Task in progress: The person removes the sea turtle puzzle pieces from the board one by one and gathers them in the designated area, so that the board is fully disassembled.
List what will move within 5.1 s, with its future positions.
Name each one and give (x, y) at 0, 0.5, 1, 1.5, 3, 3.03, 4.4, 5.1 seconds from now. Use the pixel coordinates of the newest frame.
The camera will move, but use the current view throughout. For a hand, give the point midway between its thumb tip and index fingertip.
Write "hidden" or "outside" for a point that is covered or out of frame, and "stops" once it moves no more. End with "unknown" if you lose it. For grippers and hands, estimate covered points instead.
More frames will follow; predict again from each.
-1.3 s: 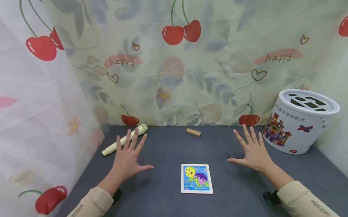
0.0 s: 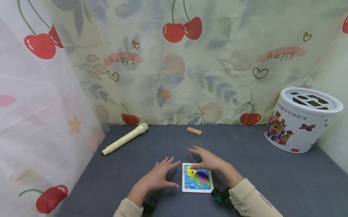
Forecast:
blue corner puzzle piece with yellow turtle head part: (189, 169) (189, 169) (189, 169) (189, 169) (189, 168) (189, 168) (197, 163) (214, 161)
left hand: (180, 171) (188, 179) (189, 182) (189, 182) unknown
right hand: (189, 156) (187, 164) (188, 165) (186, 165) (188, 164) (188, 164) (197, 158) (213, 155)

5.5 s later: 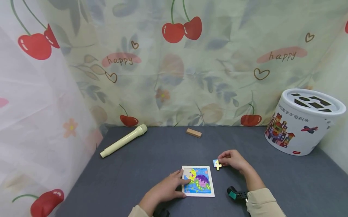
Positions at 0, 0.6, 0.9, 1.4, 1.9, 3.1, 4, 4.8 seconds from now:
right hand: (216, 158) (216, 160) (216, 160) (215, 161) (215, 161) (202, 162) (195, 166) (192, 167)

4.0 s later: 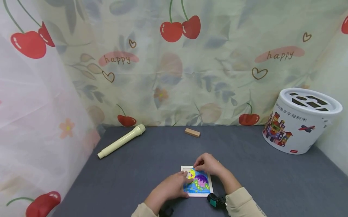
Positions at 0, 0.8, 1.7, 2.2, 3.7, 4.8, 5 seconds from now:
yellow and blue edge puzzle piece: (195, 172) (195, 172) (194, 171) (195, 171) (202, 166) (227, 163) (227, 163)
right hand: (194, 166) (191, 167) (191, 166) (191, 166) (201, 162) (225, 158) (225, 159)

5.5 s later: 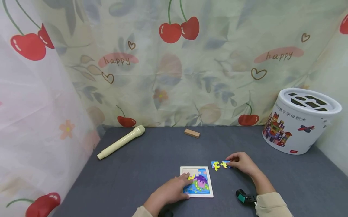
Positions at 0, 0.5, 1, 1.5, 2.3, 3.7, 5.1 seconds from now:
right hand: (224, 160) (224, 161) (224, 161) (224, 159) (203, 164) (200, 168) (200, 167)

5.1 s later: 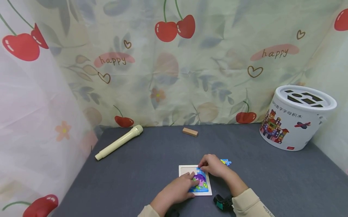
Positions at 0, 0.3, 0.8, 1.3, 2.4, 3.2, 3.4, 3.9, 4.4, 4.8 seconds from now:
blue corner puzzle piece with pink spot: (201, 171) (201, 171) (201, 171) (201, 171) (203, 169) (229, 161) (233, 161) stops
right hand: (198, 165) (198, 166) (197, 166) (197, 165) (201, 164) (225, 156) (229, 155) (232, 156) stops

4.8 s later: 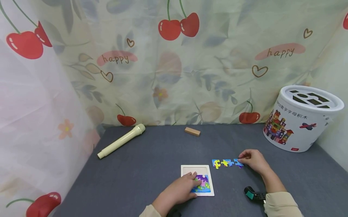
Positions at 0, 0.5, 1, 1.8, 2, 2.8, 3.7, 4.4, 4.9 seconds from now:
blue edge puzzle piece with yellow turtle chin: hidden hidden (188, 179) (188, 179) (188, 179) (188, 179) (188, 179) (188, 178) (196, 176)
left hand: (199, 186) (197, 186) (187, 175) stops
right hand: (236, 158) (236, 156) (226, 153) (192, 169) (189, 174) (189, 175) (189, 174) (189, 172) (197, 170)

